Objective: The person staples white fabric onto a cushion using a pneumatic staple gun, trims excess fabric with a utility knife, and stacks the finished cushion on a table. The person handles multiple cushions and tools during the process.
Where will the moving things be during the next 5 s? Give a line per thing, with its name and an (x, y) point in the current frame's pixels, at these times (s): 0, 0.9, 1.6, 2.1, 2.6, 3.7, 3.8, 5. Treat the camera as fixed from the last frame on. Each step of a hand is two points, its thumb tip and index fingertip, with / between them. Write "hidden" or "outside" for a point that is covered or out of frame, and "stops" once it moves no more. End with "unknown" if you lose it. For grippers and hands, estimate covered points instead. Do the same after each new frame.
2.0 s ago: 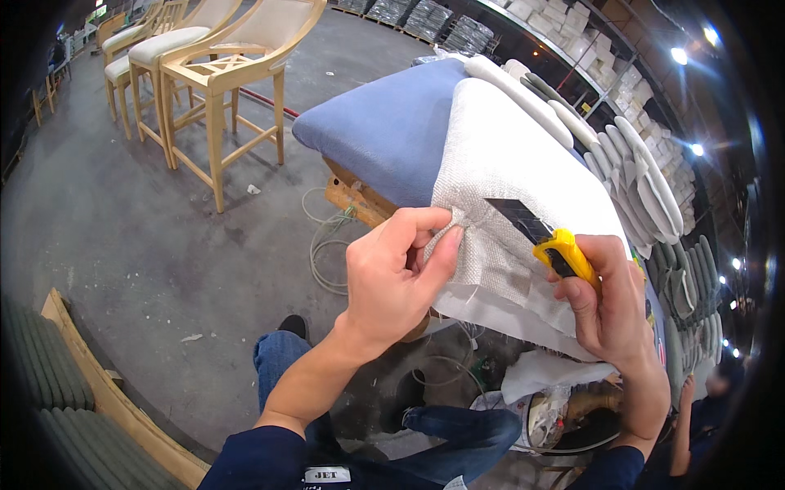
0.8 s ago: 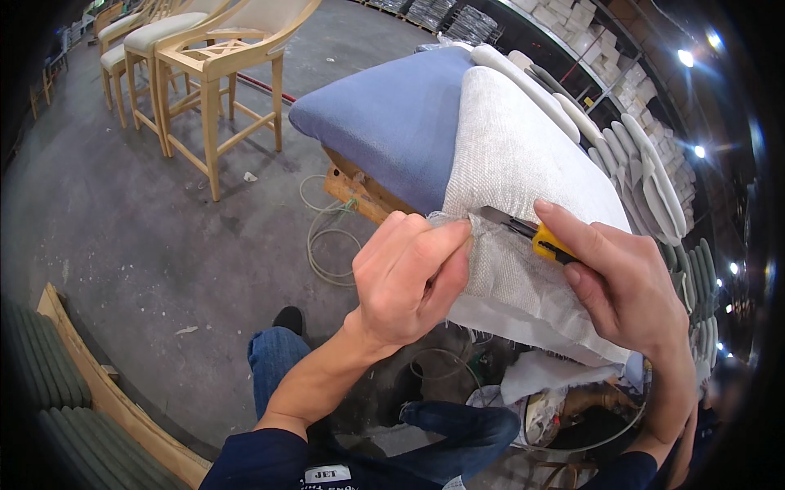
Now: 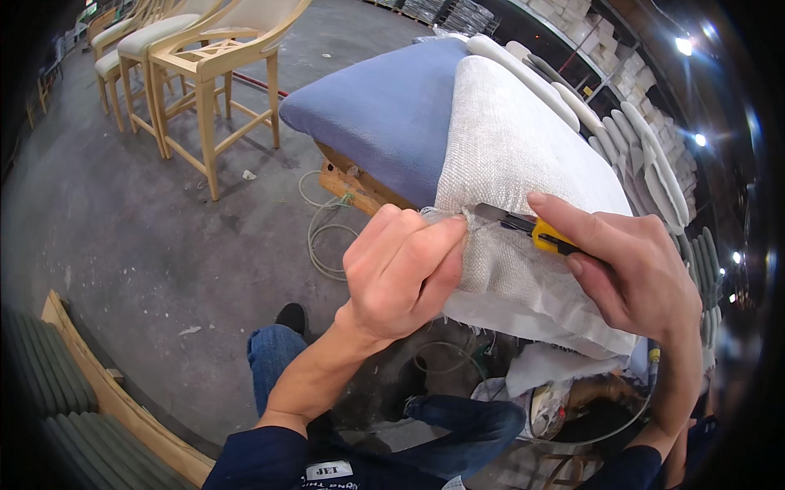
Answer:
yellow utility knife: (547, 235) (552, 228) (544, 238) (555, 242) (544, 238) (553, 255) (558, 252) (547, 252)
strip of white fabric: (485, 257) (486, 247) (487, 251) (489, 252) (485, 253) (470, 241) (468, 240) (482, 268)
left hand: (445, 231)/(463, 222) (459, 222)/(464, 208) (458, 226)/(465, 215) (458, 234)/(468, 224) (461, 237)/(467, 225) (451, 247)/(457, 224) (452, 253)/(460, 228) (460, 284)/(473, 291)
right hand: (588, 264)/(541, 202) (586, 259)/(548, 198) (575, 267)/(541, 212) (581, 272)/(555, 218) (576, 265)/(544, 214) (595, 286)/(561, 227) (599, 289)/(562, 229) (588, 290)/(552, 231)

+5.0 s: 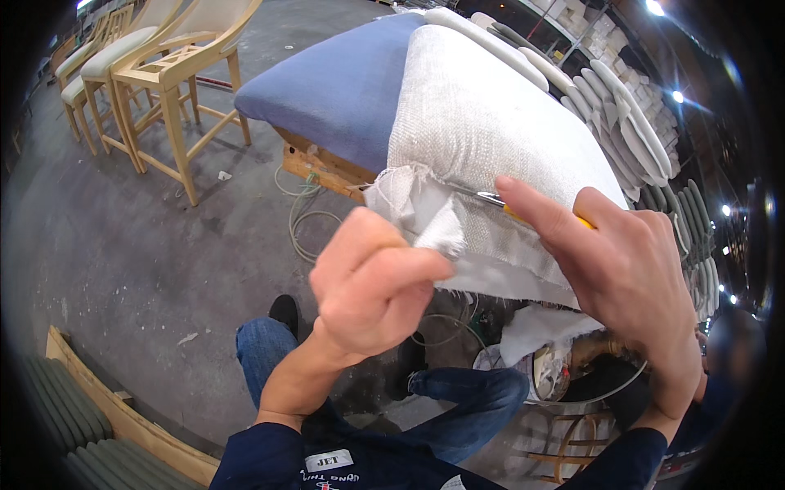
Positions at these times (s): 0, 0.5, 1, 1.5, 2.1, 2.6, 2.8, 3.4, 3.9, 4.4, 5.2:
yellow utility knife: (513, 209) (527, 216) (570, 245) (599, 272) (567, 243) (571, 245) (577, 248) (622, 288) (577, 250) (560, 226) (573, 240)
strip of white fabric: (444, 233) (461, 266) (483, 334) (493, 237) (498, 239) (511, 256) (525, 266) (401, 267) (479, 212) (480, 217) (499, 251)
left hand: (425, 251)/(436, 257) (445, 296)/(461, 308) (471, 406)/(477, 404) (495, 243)/(490, 208) (502, 245)/(482, 249) (513, 261)/(492, 266) (522, 281)/(502, 286) (426, 189)/(411, 198) (489, 219)/(468, 203) (489, 222)/(480, 213) (503, 257)/(497, 247)
right hand: (564, 245)/(514, 186) (581, 252)/(536, 200) (607, 275)/(579, 237) (609, 299)/(610, 260) (589, 261)/(570, 229) (595, 264)/(574, 229) (602, 270)/(583, 234) (628, 317)/(635, 267) (599, 279)/(585, 226) (589, 253)/(561, 202) (600, 266)/(573, 218)

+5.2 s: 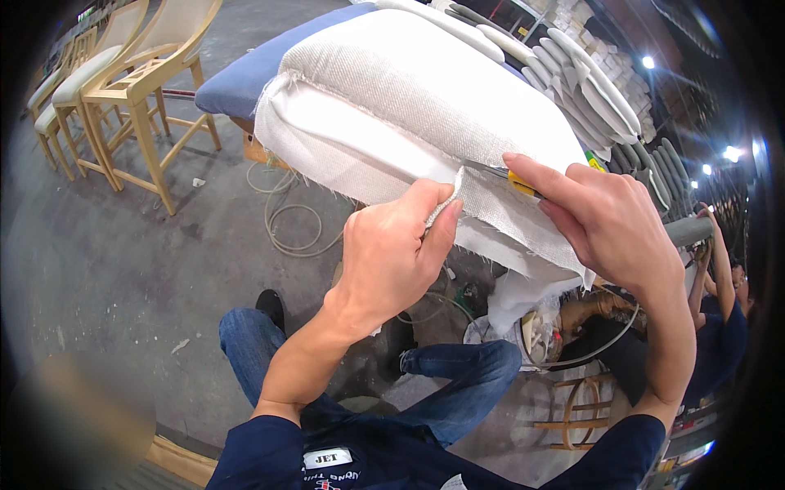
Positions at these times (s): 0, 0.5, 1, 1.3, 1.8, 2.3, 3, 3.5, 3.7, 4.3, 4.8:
yellow utility knife: (520, 183) (516, 189) (558, 221) (569, 227) (568, 230) (562, 224) (587, 244) (613, 253) (625, 244) (620, 238) (599, 263)
strip of white fabric: (446, 202) (462, 221) (490, 264) (478, 258) (513, 224) (515, 224) (547, 257) (558, 258) (556, 249) (546, 272) (532, 255)
left hand: (450, 206)/(444, 199) (459, 241)/(457, 229) (471, 315)/(476, 293) (446, 288)/(445, 253) (508, 226)/(504, 218) (511, 227)/(505, 219) (532, 279)/(542, 272) (550, 280)/(558, 241) (556, 254)/(550, 233) (530, 252)/(534, 243) (535, 255)/(531, 238)
right hand: (555, 206)/(516, 161) (555, 215)/(520, 175) (586, 246)/(562, 206) (594, 256)/(576, 215) (591, 256)/(573, 220) (583, 244)/(562, 212) (608, 263)/(588, 231) (624, 273)/(614, 237) (625, 259)/(627, 216) (629, 241)/(622, 196) (613, 282)/(603, 242)

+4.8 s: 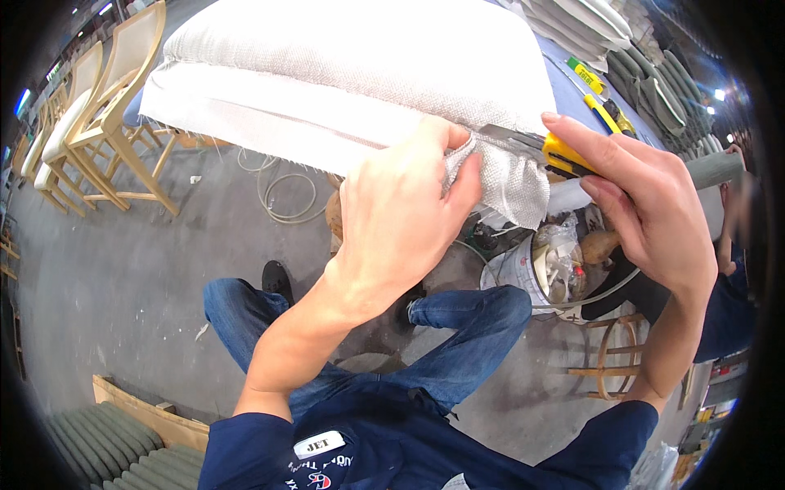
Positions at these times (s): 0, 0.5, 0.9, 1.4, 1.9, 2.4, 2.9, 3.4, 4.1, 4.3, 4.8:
yellow utility knife: (559, 153) (530, 143) (569, 160) (610, 168) (588, 172) (583, 172) (580, 171) (580, 177) (564, 192) (566, 201) (619, 306)
strip of white fabric: (460, 159) (455, 167) (469, 197) (494, 184) (508, 182) (515, 183) (505, 188) (493, 209) (511, 231) (461, 203) (338, 269)
left hand: (464, 158)/(452, 137) (464, 160)/(459, 145) (484, 194)/(484, 177) (500, 187)/(489, 144) (501, 200)/(488, 157) (513, 200)/(491, 178) (502, 190)/(501, 168) (506, 196)/(506, 177) (500, 254)/(515, 227) (472, 222)/(473, 196) (318, 268)/(323, 260)
right hand: (594, 183)/(553, 119) (588, 167)/(529, 115) (614, 187)/(567, 130) (639, 201)/(603, 138) (625, 200)/(584, 144) (622, 198)/(583, 144) (622, 197)/(582, 145) (617, 202)/(580, 153) (589, 226)/(568, 168) (584, 233)/(571, 177) (593, 311)/(626, 253)

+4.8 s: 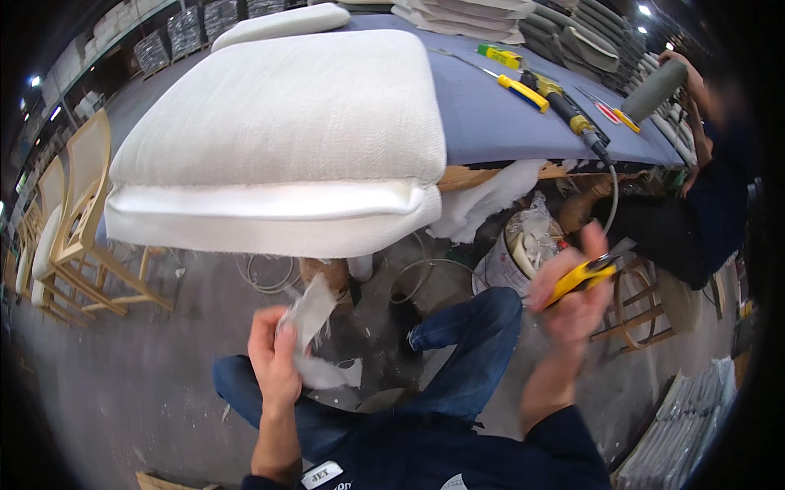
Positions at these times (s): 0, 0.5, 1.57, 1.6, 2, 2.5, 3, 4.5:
yellow utility knife: (581, 278) (495, 335) (569, 357) (570, 350) (562, 133) (490, 83) (474, 94) (496, 98)
white fabric seat cushion: (282, 122) (282, 122) (282, 122) (282, 122) (282, 122) (275, 127) (287, 144) (288, 137)
strip of white fabric: (309, 328) (296, 413) hidden hidden hidden hidden hidden hidden
left hand: (292, 332)/(294, 324) (293, 424)/(285, 409) (334, 330)/(338, 321) (309, 331)/(315, 323) (112, 297)/(115, 274) (124, 138)/(142, 134) (146, 175)/(152, 164) unknown
right hand: (553, 293)/(572, 222) (479, 342)/(474, 313) (563, 359)/(559, 331) (570, 351)/(564, 321) (565, 121)/(563, 99) (502, 101)/(494, 75) (476, 123)/(489, 111) (397, 147)/(419, 117)

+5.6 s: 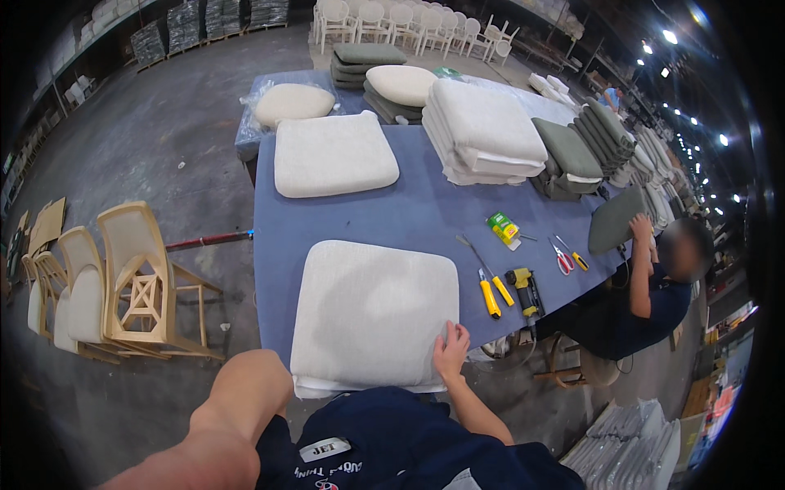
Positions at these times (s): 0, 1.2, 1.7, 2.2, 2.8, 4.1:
right hand: (439, 339)/(451, 323) (440, 339)/(450, 323) (444, 338)/(457, 323) (455, 341)/(461, 332) (439, 267)/(446, 249) (458, 332)/(457, 334)

